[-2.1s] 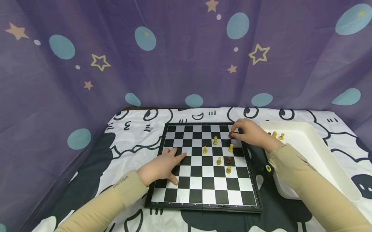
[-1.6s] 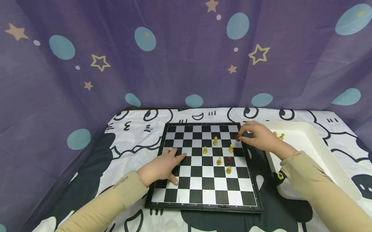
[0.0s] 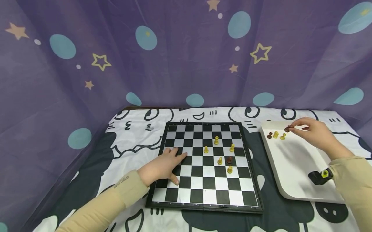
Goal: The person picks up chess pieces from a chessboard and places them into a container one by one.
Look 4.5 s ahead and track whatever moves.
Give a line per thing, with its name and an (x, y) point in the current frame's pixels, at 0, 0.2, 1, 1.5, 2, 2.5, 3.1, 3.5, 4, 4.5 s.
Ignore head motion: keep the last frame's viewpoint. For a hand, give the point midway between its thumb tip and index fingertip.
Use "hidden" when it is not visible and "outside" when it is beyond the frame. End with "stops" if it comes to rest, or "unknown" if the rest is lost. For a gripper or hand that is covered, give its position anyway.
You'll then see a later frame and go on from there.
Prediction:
right hand: (285, 128) (287, 129) (287, 133) (285, 135) (286, 136) (285, 135) (289, 134) (286, 132) (277, 133) (264, 136)

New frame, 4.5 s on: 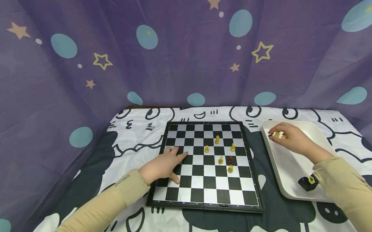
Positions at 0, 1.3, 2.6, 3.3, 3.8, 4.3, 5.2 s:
yellow chess pawn: (233, 148) (233, 148) (233, 148) (233, 147) (232, 147) (234, 144) (246, 144)
right hand: (265, 136) (240, 141) (229, 147) (229, 148) (229, 147) (231, 144) (243, 144)

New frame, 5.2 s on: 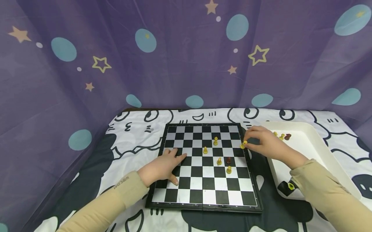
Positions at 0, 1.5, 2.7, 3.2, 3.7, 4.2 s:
yellow chess pawn: (244, 145) (279, 134) (295, 135) stops
right hand: (241, 145) (276, 135) (293, 134) stops

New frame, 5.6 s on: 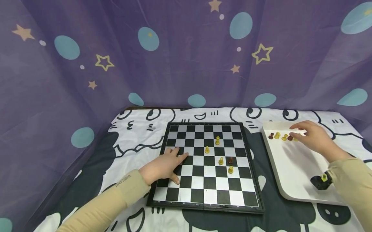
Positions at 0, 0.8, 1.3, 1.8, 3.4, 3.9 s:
right hand: (286, 131) (267, 138) (254, 141) (240, 143) (225, 159) (226, 161)

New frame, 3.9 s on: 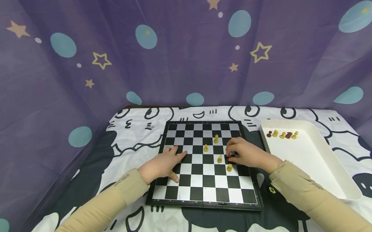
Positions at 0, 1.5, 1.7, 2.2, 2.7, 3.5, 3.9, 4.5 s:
dark brown chess pawn: (229, 158) (231, 152) (233, 151) (242, 144) (256, 135) (272, 132) (273, 136) (270, 140)
right hand: (225, 159) (228, 154) (230, 152) (239, 146) (252, 137) (269, 132) (269, 136) (267, 140)

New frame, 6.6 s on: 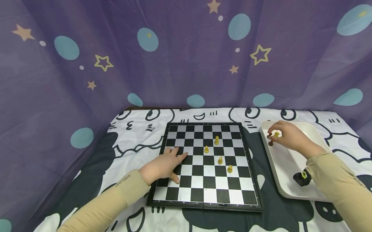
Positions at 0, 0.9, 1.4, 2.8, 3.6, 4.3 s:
right hand: (264, 136) (248, 142) (237, 149) (225, 169) (226, 170) (226, 165)

